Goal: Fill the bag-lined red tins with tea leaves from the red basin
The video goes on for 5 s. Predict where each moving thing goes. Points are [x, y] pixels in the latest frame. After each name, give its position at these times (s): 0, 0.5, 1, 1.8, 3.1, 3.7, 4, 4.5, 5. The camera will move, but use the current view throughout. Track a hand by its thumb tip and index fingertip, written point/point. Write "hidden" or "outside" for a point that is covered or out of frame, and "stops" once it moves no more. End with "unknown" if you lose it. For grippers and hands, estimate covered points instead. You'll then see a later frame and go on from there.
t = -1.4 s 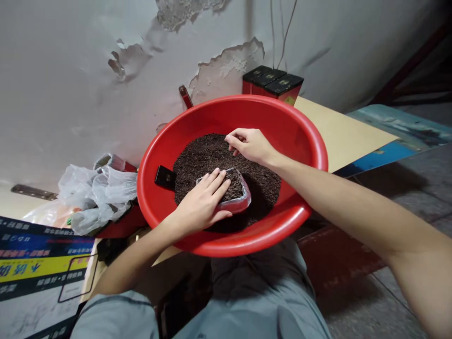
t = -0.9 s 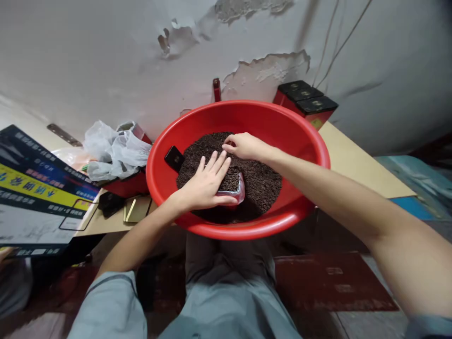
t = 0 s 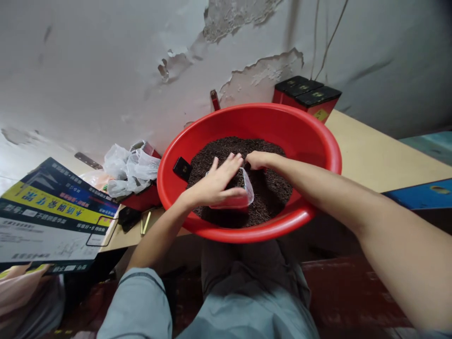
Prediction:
clear plastic liner bag: [242, 191] [233, 194] [233, 195] [229, 194] [229, 194] [229, 194] [228, 193] [226, 174] [230, 176]
left hand: [245, 190]/[243, 158] [248, 174]/[246, 150] [250, 171]/[248, 152] [243, 158]/[238, 145] unknown
right hand: [253, 171]/[251, 170] [252, 161]/[247, 160] [250, 164]/[246, 162] [249, 157]/[241, 155] [216, 176]/[210, 173] [228, 170]/[226, 163] [237, 178]/[242, 175] [263, 137]/[267, 119] [226, 195]/[215, 175]

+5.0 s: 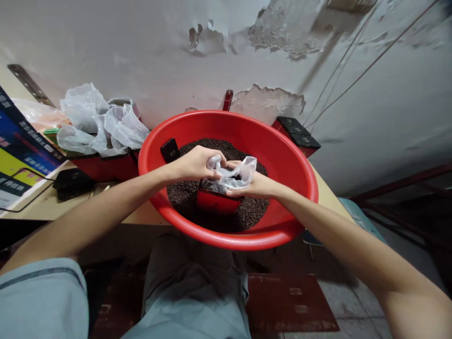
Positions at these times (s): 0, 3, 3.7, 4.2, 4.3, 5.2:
red tea tin: [218, 200] [232, 194] [225, 205] [226, 188] [221, 177] [227, 187]
clear plastic liner bag: [230, 176] [241, 168] [240, 177] [240, 177] [238, 169] [238, 171]
left hand: [219, 177]/[223, 168] [226, 196]/[232, 159] [240, 203]/[233, 169] [222, 175]/[207, 132] [202, 135]/[183, 107] [234, 199]/[217, 155]
right hand: [223, 193]/[215, 170] [242, 156]/[229, 131] [242, 166]/[228, 153] [243, 162]/[227, 144] [242, 155]/[230, 140] [237, 154]/[224, 136]

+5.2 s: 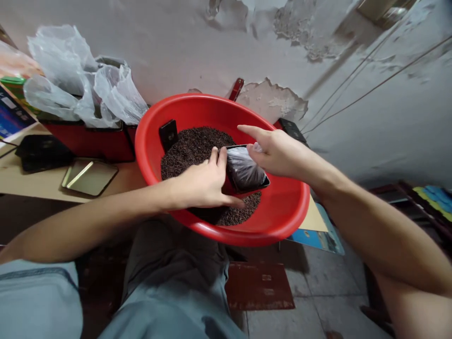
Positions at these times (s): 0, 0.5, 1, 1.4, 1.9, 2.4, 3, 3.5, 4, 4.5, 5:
red tea tin: [233, 183] [233, 185] [223, 192] [223, 192] [218, 190] [229, 187] [221, 190] [221, 192] [227, 196] [230, 203] [228, 203]
black tin lid: [168, 135] [168, 135] [168, 135] [168, 135] [168, 135] [168, 135] [173, 138] [170, 134] [214, 169] [223, 188] [222, 194]
clear plastic liner bag: [246, 168] [246, 172] [235, 180] [231, 184] [217, 182] [229, 185] [222, 182] [223, 183] hidden hidden hidden
left hand: [240, 196]/[226, 147] [235, 180]/[243, 149] [218, 193]/[245, 163] [214, 194]/[242, 174] [211, 199]/[223, 168] [220, 198]/[232, 186] [175, 136]/[187, 132] [173, 131]/[179, 130] [222, 185]/[232, 152] [218, 208]/[238, 180] [213, 209]/[235, 178]
right hand: [250, 149]/[237, 128] [246, 146]/[233, 127] [240, 179]/[241, 180] [246, 190]/[237, 182] [227, 201]/[224, 170] [243, 198]/[223, 188] [228, 201]/[225, 186] [228, 203]/[228, 185] [237, 202]/[232, 187] [239, 209]/[260, 174] [242, 200]/[254, 166]

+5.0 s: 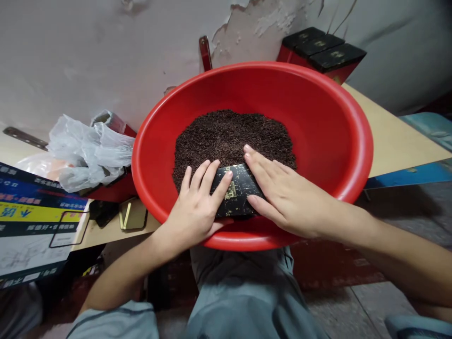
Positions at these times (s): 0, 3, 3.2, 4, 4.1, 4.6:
red tea tin: [234, 205] outside [398, 88] [343, 92] stops
black tin lid: [234, 189] outside [443, 33] [345, 70] [345, 71] [349, 68]
left hand: [227, 213]/[232, 173] outside [431, 64]/outside [349, 89]/[354, 53] [349, 88]/[355, 52] [364, 77]/[345, 66]
right hand: [250, 195]/[243, 151] [422, 83]/outside [360, 99]/outside [310, 111]/[348, 97] [313, 112]/[347, 97] [330, 116]/[329, 106]

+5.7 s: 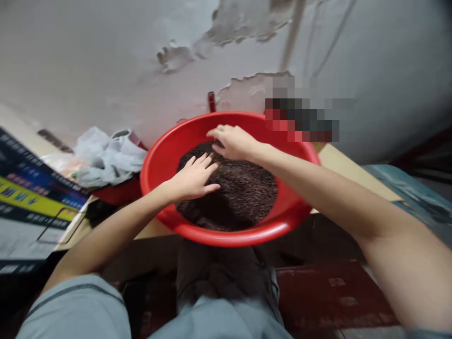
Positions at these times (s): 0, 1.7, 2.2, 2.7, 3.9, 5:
red tea tin: [120, 193] hidden [194, 186] [202, 181] [212, 174] [215, 174]
clear plastic liner bag: [112, 168] hidden [186, 165] [196, 165] [206, 163] [211, 164]
left hand: [217, 187]/[220, 166] [104, 283]/[112, 277] [186, 159]/[187, 153] [183, 153]/[194, 144] [209, 183]/[207, 154] [209, 193]/[208, 158]

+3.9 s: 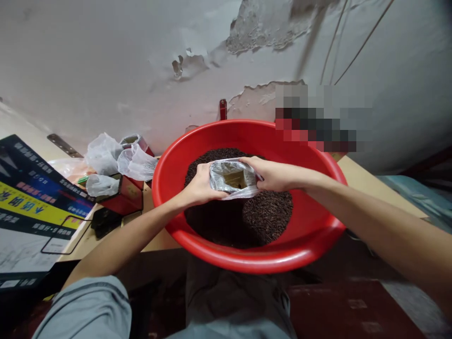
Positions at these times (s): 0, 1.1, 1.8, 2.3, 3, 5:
red tea tin: [232, 186] [233, 186] [236, 183] [235, 183] [234, 190] [257, 154]
clear plastic liner bag: [232, 178] [236, 179] [237, 179] [233, 177] [233, 183] [262, 148]
left hand: [229, 196]/[224, 164] [228, 207]/[224, 168] [209, 198]/[218, 180] [213, 195]/[215, 177] [208, 187]/[209, 187] [242, 162]/[255, 134]
right hand: [257, 183]/[232, 162] [257, 181]/[254, 183] [255, 200]/[256, 202] [250, 193]/[251, 181] [244, 179]/[246, 176] unknown

